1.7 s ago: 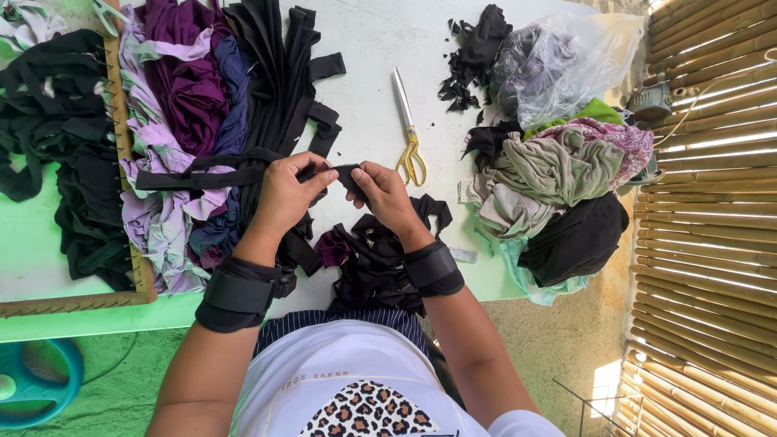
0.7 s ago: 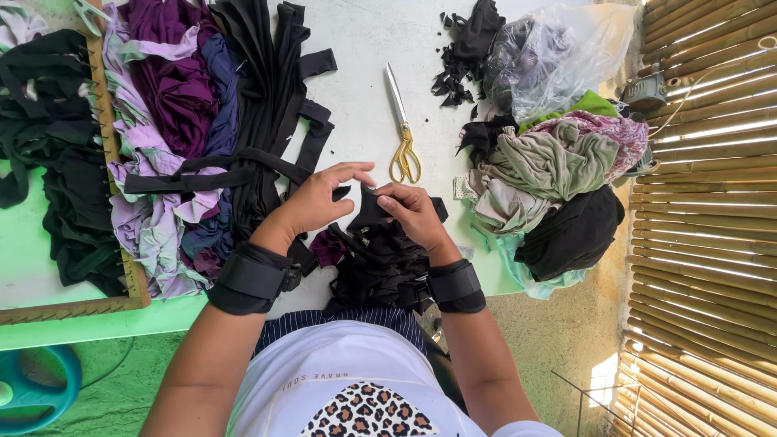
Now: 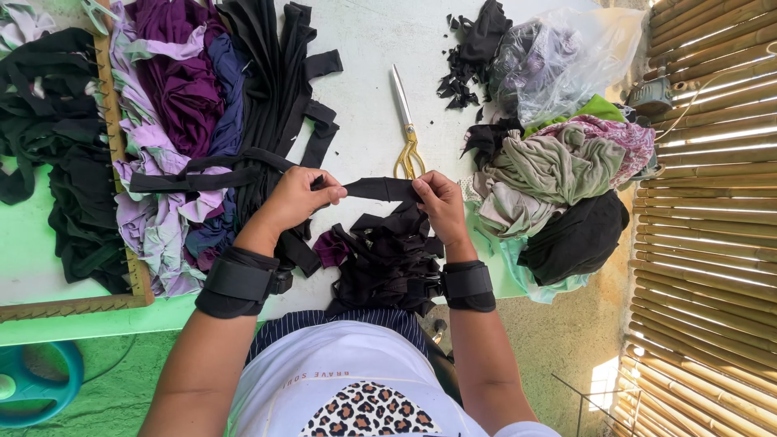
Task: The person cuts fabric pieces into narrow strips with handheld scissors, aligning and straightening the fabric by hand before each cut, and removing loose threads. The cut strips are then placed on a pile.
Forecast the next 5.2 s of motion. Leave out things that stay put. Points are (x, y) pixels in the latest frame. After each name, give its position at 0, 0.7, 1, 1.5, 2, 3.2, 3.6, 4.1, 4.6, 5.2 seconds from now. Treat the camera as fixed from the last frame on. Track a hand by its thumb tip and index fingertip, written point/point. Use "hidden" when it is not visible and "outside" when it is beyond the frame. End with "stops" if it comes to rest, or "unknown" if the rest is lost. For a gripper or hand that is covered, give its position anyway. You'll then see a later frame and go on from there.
black fabric strip with tapered end: (386, 189) (354, 192) (348, 190) (365, 193) (371, 183) (394, 185) (386, 191) (391, 180) (397, 175) (390, 190)
left hand: (344, 192)/(341, 196) (338, 194)/(330, 202) (324, 178)/(316, 194) (350, 192)/(341, 147) (355, 190)/(351, 151) (361, 166)/(366, 171) (373, 172)/(370, 161) (367, 161)/(366, 160) (365, 157)/(363, 156) (379, 162)/(375, 159)
right hand: (415, 181)/(415, 189) (340, 196)/(328, 172) (330, 195)/(332, 178) (358, 182)/(356, 177) (358, 183)/(358, 179) (388, 164)/(383, 160) (380, 174)/(378, 165) (373, 170)/(375, 159) (380, 168)/(384, 166) (379, 160)/(378, 159)

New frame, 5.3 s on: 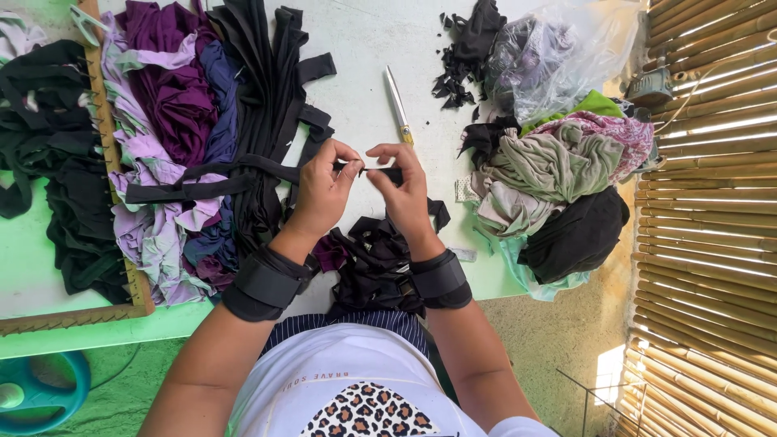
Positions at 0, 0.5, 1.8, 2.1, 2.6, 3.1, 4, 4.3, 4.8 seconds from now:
black fabric strip with tapered end: (388, 176) (391, 180) (385, 191) (389, 194) (387, 194) (385, 193) (389, 211) (397, 213) (389, 215)
long black fabric strip: (223, 187) (220, 189) (223, 192) (221, 193) (221, 192) (222, 194) (234, 204) (231, 212) (224, 215)
left hand: (360, 161)/(354, 159) (348, 167)/(349, 168) (363, 193)/(362, 190) (363, 196)/(360, 192) (363, 194)/(360, 191) (364, 189)/(361, 181) (372, 191)/(379, 198) (377, 198)/(385, 200) (365, 199)/(357, 195)
right hand: (368, 173)/(371, 157) (357, 186)/(357, 180) (369, 194)/(366, 182) (368, 193)/(370, 189) (370, 188)/(370, 184) (371, 187)/(374, 183) (390, 203)/(391, 201) (391, 205)/(391, 203) (384, 214)/(389, 211)

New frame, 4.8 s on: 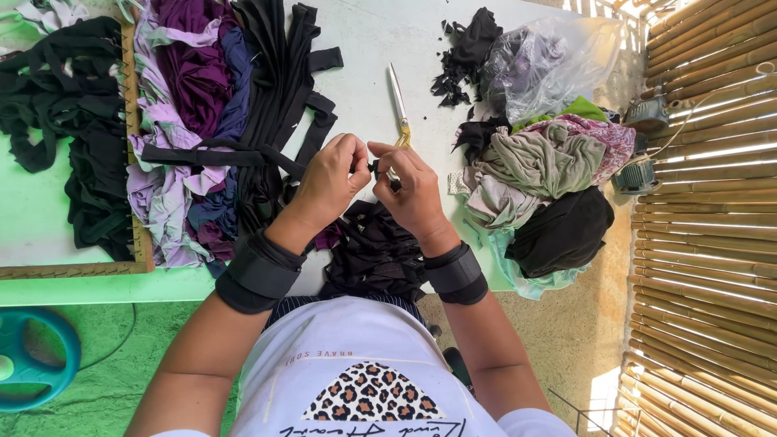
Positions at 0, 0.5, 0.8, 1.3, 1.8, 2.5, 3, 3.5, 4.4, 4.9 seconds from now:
gold-handled scissors: (403, 124) (403, 124) (403, 124) (403, 124) (403, 124) (403, 124) (403, 124) (407, 130) (398, 142) (381, 159)
black fabric strip with tapered end: (386, 176) (382, 186) (384, 196) (386, 185) (387, 185) (391, 170) (387, 168) (381, 192) (384, 161) (375, 176)
long black fabric strip: (234, 158) (237, 162) (235, 157) (236, 158) (238, 148) (234, 146) (237, 137) (245, 147) (245, 139) (246, 147)
left hand: (365, 161)/(358, 157) (374, 173)/(367, 166) (372, 186)/(362, 187) (374, 197)/(382, 169) (380, 179)/(372, 183) (364, 175)/(366, 182) (372, 171)/(374, 177) (323, 181)/(322, 187) (345, 124)/(344, 117) (364, 143)/(360, 138)
right hand: (382, 175)/(386, 169) (374, 180)/(370, 179) (379, 187)/(383, 192) (368, 186)/(373, 179) (378, 178)/(395, 189) (370, 171)/(367, 165) (373, 163)/(375, 165) (403, 167)/(409, 160) (395, 195)/(406, 149) (387, 214)/(392, 167)

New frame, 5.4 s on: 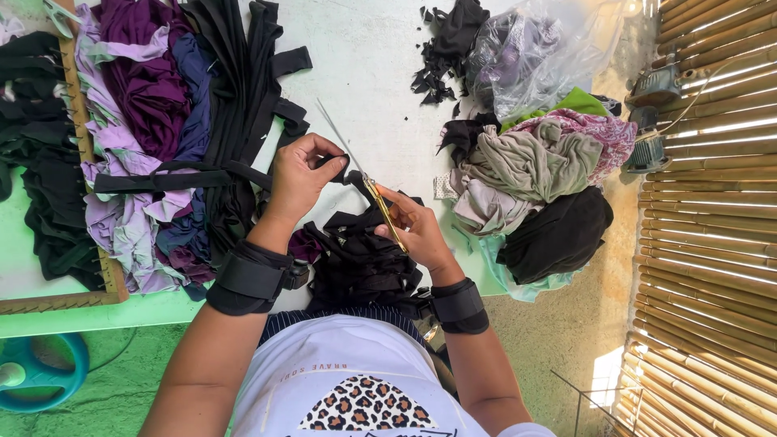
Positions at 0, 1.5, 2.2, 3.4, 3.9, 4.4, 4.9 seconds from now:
gold-handled scissors: (363, 177) (383, 155) (364, 168) (373, 124) stops
black fabric strip with tapered end: (363, 188) (362, 178) (362, 179) (354, 187) (411, 180) (420, 208) (409, 210)
long black fabric strip: (206, 180) (206, 177) (208, 173) (215, 180) (297, 189) (335, 199) (339, 199)
left hand: (345, 160)/(340, 157) (342, 151)/(338, 143) (348, 146)/(344, 139) (322, 212)/(319, 189) (293, 194)/(289, 188) (323, 222)/(325, 215) (271, 211)/(266, 208)
right hand: (374, 233)/(376, 187) (372, 200)/(387, 159) (362, 218)/(373, 179) (381, 168)/(372, 132) (425, 166)/(422, 171) (385, 223)/(380, 177) (436, 193)/(428, 192)

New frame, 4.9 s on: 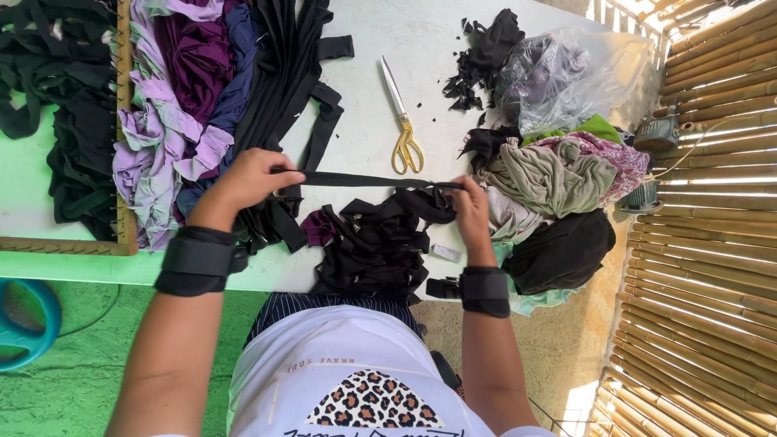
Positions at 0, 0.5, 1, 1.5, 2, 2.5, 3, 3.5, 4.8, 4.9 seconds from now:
long black fabric strip: (364, 181) (376, 174) (400, 211) (387, 212) stops
wide black fabric strip: (324, 123) (324, 123) (324, 123) (331, 112) (335, 114) (328, 108) (357, 139) (344, 126) (353, 120) (354, 121)
left hand: (302, 179)/(295, 176) (340, 204)/(343, 200) (338, 182)/(335, 181) (337, 99)/(322, 115) (339, 115)/(325, 112) (322, 92)/(317, 90) (327, 172)/(331, 175) (337, 148)/(348, 133) (343, 129)/(344, 118) (346, 128)/(344, 118)
right hand: (456, 191)/(449, 190) (414, 222)/(415, 177) (413, 227)/(418, 221) (386, 174)/(387, 164) (380, 150)/(378, 143) (361, 126)/(385, 105) (391, 96)/(387, 102) (351, 142)/(352, 137) (412, 159)/(418, 137) (413, 158)/(419, 132)

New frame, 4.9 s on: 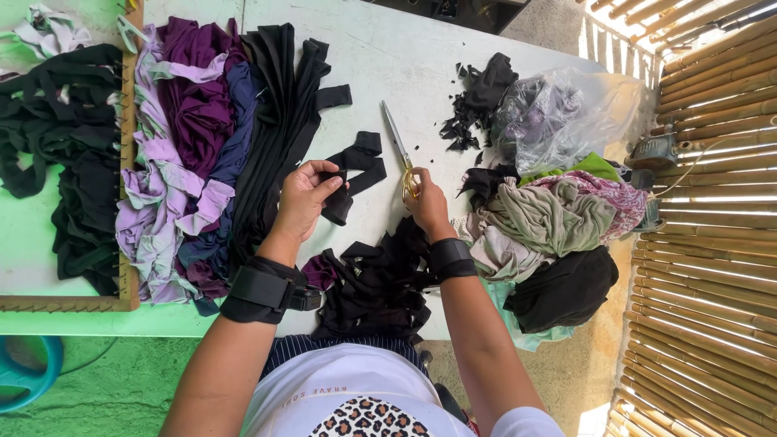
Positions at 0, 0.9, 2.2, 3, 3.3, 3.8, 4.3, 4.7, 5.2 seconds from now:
gold-handled scissors: (404, 160) (392, 187) (422, 168) (413, 160) (418, 159) (404, 195) (408, 196) (412, 198) (413, 200)
wide black fabric strip: (348, 170) (379, 166) (380, 167) (372, 173) (375, 172) (380, 162) (389, 162) (396, 162) (397, 167)
left hand: (340, 180)/(337, 170) (377, 165)/(369, 157) (382, 180)/(386, 163) (379, 198)/(378, 166) (385, 196)/(381, 167) (389, 166)/(378, 142) (403, 170)/(395, 146) (408, 174)/(403, 150) (408, 179)/(403, 156)
right hand: (410, 197)/(414, 171) (389, 240)/(401, 195) (396, 208)/(412, 178) (382, 203)/(401, 172) (388, 198)/(409, 168) (393, 240)/(405, 208) (397, 238)/(403, 210) (403, 239)/(406, 212) (405, 239)/(406, 214)

